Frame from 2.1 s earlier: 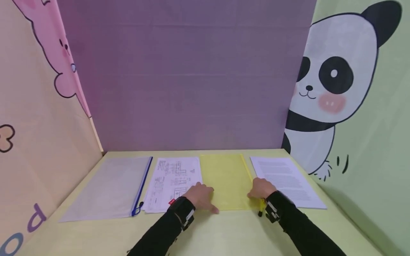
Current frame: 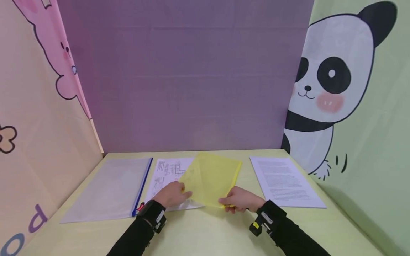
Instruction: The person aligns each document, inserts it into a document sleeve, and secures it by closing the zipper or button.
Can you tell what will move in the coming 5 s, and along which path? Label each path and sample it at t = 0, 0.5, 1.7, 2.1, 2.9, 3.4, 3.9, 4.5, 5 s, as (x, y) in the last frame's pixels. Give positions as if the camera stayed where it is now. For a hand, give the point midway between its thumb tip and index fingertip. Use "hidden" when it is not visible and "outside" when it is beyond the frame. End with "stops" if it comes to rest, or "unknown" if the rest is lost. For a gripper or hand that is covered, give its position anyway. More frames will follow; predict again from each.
left hand: (189, 192) (191, 197) (195, 204) stops
right hand: (224, 208) (211, 218) (194, 222) (201, 224) (208, 219) (208, 218) (212, 215) (213, 211) (218, 208)

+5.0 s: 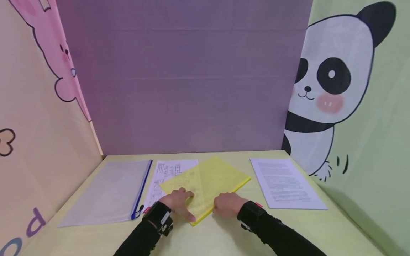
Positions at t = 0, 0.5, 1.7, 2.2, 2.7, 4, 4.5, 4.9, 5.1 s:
right hand: (218, 211) (219, 209) (225, 204) (229, 202) (231, 203) (240, 199) (243, 197) (245, 196) (247, 195)

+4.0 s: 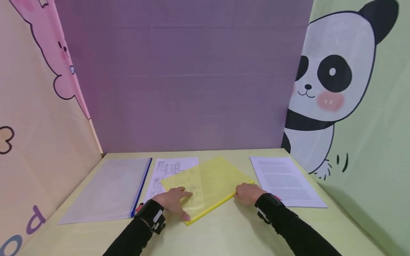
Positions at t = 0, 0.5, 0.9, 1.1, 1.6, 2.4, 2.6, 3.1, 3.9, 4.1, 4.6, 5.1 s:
right hand: (239, 197) (242, 195) (244, 194) (246, 193) (249, 192) (255, 189) (256, 188) (259, 188) (233, 192) (221, 200) (215, 208) (227, 203)

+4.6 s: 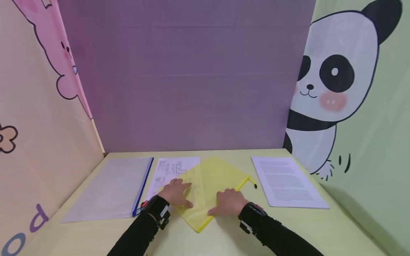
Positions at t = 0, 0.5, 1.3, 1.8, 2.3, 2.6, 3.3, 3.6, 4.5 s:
left hand: (193, 194) (200, 202) (210, 205) stops
right hand: (216, 208) (228, 203) (223, 197) (230, 187) (291, 182) (305, 189) (302, 192) (300, 192) unknown

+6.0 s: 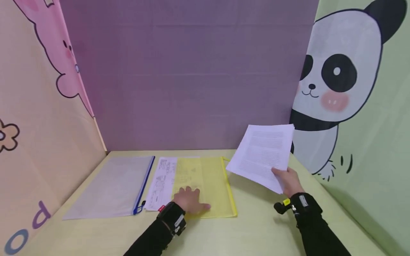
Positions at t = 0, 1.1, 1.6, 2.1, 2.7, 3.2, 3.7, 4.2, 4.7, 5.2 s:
white printed text document: (264, 156) (265, 158) (265, 160) (263, 160) (259, 164) (252, 167) (250, 174) (248, 177) stops
left hand: (205, 200) (223, 206) (221, 205) (220, 203) (218, 204) (223, 206) (221, 203) (219, 199) stops
right hand: (274, 167) (275, 169) (276, 170) (275, 170) (271, 172) (264, 174) (262, 177) (260, 180) (261, 183) (261, 185)

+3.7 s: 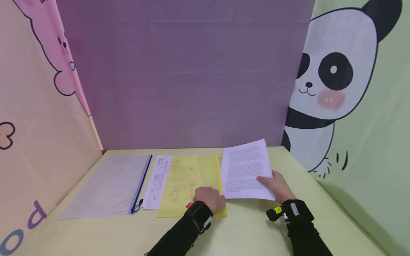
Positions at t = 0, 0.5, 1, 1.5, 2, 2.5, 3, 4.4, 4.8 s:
left hand: (219, 201) (217, 197) (216, 197) (216, 198) (216, 196) (215, 191) stops
right hand: (259, 175) (258, 177) (259, 180) stops

